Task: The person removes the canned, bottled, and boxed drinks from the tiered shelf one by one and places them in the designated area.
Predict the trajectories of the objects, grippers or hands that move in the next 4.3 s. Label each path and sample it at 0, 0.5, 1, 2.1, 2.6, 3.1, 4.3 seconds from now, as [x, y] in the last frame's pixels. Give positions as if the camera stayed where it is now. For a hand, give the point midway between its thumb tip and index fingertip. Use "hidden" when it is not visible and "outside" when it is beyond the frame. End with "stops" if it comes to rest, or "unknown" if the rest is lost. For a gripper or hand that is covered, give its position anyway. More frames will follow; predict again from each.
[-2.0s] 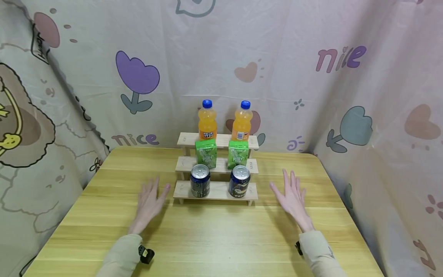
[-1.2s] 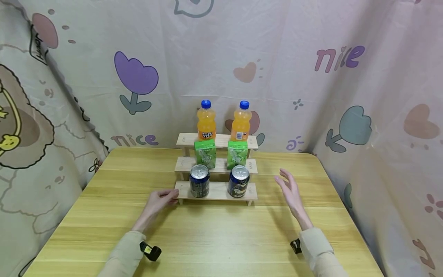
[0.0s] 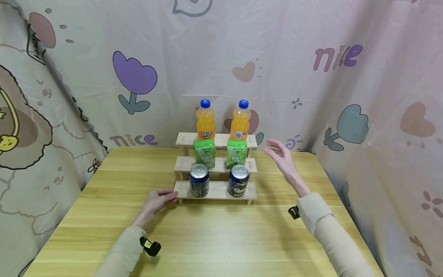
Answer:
right hand: [264, 145] [259, 131] [252, 119] [240, 106] [237, 106] [237, 106] [242, 103]

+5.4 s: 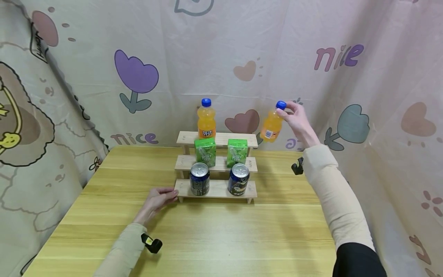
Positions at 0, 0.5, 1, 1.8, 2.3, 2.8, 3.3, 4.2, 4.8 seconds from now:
orange soda bottle with blue cap: [273, 123] [284, 133] [290, 144] [293, 156] [294, 162] stops
right hand: [273, 107] [286, 118] [293, 131] [297, 145] [298, 150] [299, 151] [299, 151] [301, 148] [297, 136]

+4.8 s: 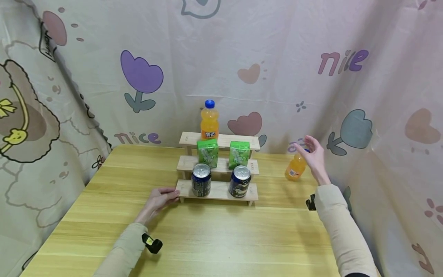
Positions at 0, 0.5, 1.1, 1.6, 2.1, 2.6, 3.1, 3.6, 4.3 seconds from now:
right hand: [300, 140] [286, 125] [257, 114] [235, 110] [221, 107] [213, 108] [206, 105] stops

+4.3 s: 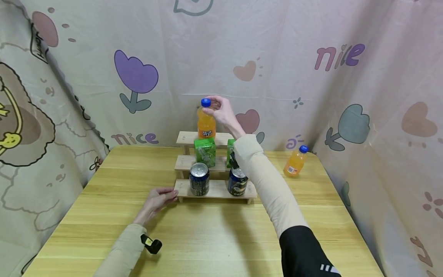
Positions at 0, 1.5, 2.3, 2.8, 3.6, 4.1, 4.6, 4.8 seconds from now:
orange soda bottle with blue cap: [206, 121] [230, 113] [261, 118] [271, 128] [278, 143] [279, 151] [278, 157] [277, 158]
right hand: [198, 103] [230, 91] [264, 97] [275, 107] [282, 126] [282, 136] [280, 143] [279, 145]

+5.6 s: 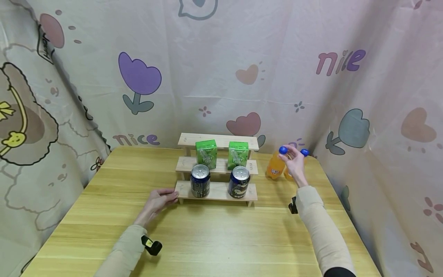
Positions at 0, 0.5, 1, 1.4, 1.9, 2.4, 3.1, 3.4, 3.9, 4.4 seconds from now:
right hand: [278, 151] [277, 151] [278, 151] [277, 151] [278, 148] [272, 143] [247, 148] [241, 149] stops

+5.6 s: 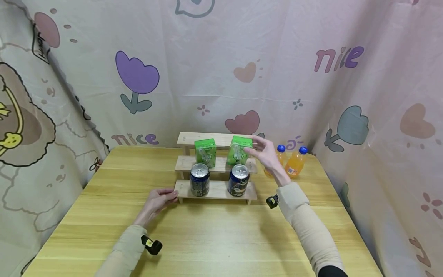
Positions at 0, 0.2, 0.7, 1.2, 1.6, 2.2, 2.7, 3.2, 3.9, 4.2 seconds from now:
green drink carton: [239, 151] [241, 149] [247, 148] [260, 151] [273, 158] [291, 166] [299, 174] [303, 177] stops
right hand: [242, 144] [244, 143] [253, 143] [267, 147] [280, 156] [299, 163] [307, 169] [310, 174] stops

